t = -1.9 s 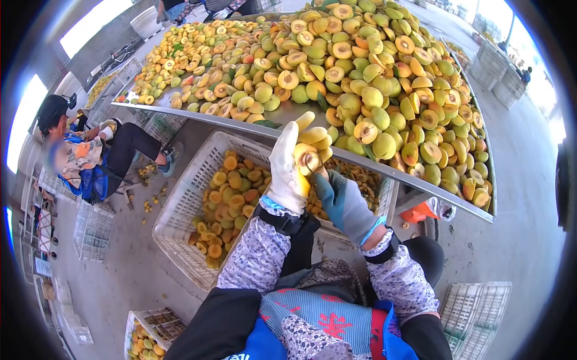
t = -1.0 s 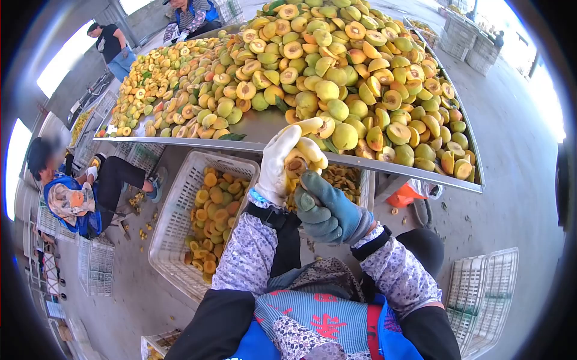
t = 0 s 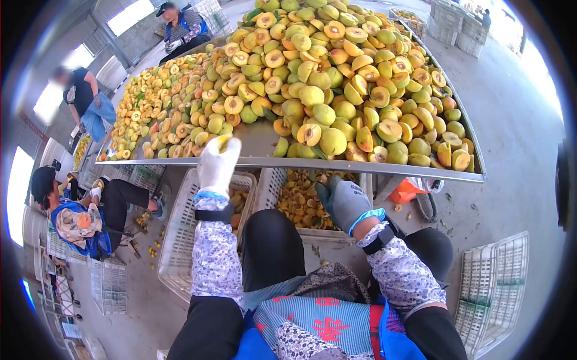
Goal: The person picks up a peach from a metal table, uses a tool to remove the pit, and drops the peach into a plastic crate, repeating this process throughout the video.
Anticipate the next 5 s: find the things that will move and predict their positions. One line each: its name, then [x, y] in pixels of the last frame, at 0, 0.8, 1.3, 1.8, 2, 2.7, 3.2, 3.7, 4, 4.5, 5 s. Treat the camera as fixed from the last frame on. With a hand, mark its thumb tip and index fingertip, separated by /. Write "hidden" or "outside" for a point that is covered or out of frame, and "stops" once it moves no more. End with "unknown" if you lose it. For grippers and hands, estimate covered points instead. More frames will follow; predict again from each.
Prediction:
small metal pitting tool: [322, 179] [308, 154] [301, 164] [300, 171] [300, 173] [293, 177] [313, 182] [308, 180] [317, 160] [312, 152] [305, 162]
yellow peach half: hidden [297, 140] [291, 153] [290, 159] [291, 160] [290, 165] [217, 143] hidden hidden hidden hidden
red-blushed peach half: hidden hidden hidden hidden hidden hidden hidden hidden [277, 109] [303, 137] [294, 150]
left hand: [235, 141]/[225, 136] [280, 118]/[295, 113] [266, 131]/[293, 121] [258, 134]/[289, 120] [260, 136]/[291, 124] [265, 129]/[294, 123] [230, 142]/[217, 140] [303, 112]/[282, 93] [271, 103]/[276, 98] [278, 118]/[311, 114] [269, 129]/[292, 124]
right hand: [320, 188]/[330, 192] [300, 162]/[301, 166] [294, 170]/[297, 172] [294, 179]/[292, 180] [292, 180]/[291, 184] [297, 185]/[303, 215] [311, 189]/[320, 190] [306, 188]/[314, 188] [311, 167]/[318, 172] [307, 158]/[308, 163] [296, 168]/[295, 171]

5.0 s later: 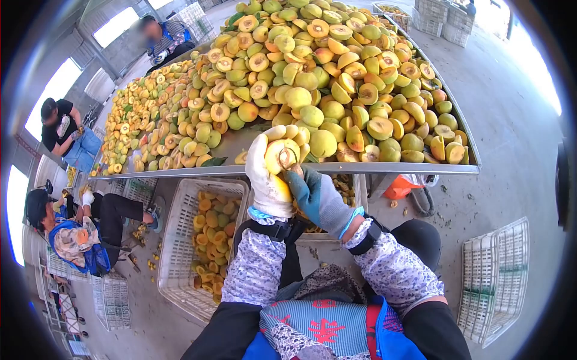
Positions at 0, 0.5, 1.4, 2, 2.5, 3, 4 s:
small metal pitting tool: [295, 167] [294, 176] [294, 179] [288, 184] [287, 182] [288, 181] [297, 184]
red-blushed peach half: [282, 156] [282, 163] [283, 169] [285, 169] [283, 171] [283, 173] [301, 171]
left hand: [255, 137]/[279, 130] [254, 143]/[278, 139] [254, 150]/[282, 147] [261, 139]/[289, 141] [269, 137]/[301, 142] [269, 139]/[302, 144] [283, 134]/[312, 143]
right hand: [286, 174]/[286, 177] [286, 181]/[285, 182] [287, 185]/[281, 192] [288, 183]/[293, 215] [289, 185]/[296, 221] [293, 187]/[296, 223] [303, 186]/[310, 217]

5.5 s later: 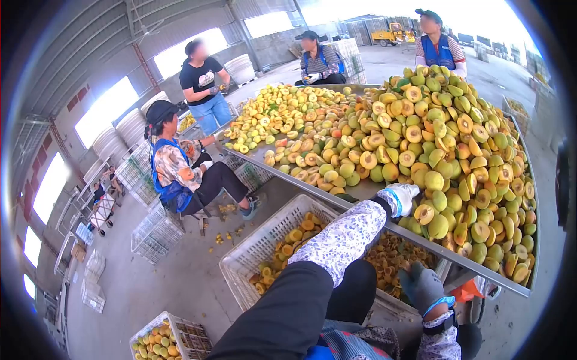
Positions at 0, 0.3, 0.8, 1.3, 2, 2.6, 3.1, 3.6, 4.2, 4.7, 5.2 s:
small metal pitting tool: hidden hidden [408, 249] [424, 221] [409, 230] [407, 235] [404, 237] [404, 233] [404, 237] [396, 238] [407, 249]
yellow-green peach half: hidden hidden [392, 174] [418, 210] [409, 217] [410, 225] [413, 225] [409, 225] [410, 230] [403, 226] [308, 193]
left hand: [408, 208]/[414, 195] [404, 212]/[410, 199] [389, 160]/[399, 160] [406, 190]/[427, 188] [400, 192]/[416, 194] [410, 195]/[422, 201] [417, 197]/[425, 208] [412, 194]/[428, 209] [421, 203]/[432, 222] [398, 194]/[418, 201] [323, 189]/[322, 187]
right hand: [403, 273]/[410, 274] [402, 272]/[409, 273] [404, 254]/[409, 257] [417, 228]/[415, 230] [404, 234]/[394, 246] [406, 237]/[396, 265] [403, 239]/[393, 267] [405, 237]/[398, 265] [407, 242]/[399, 269] [398, 243]/[389, 265] [402, 254]/[407, 259]

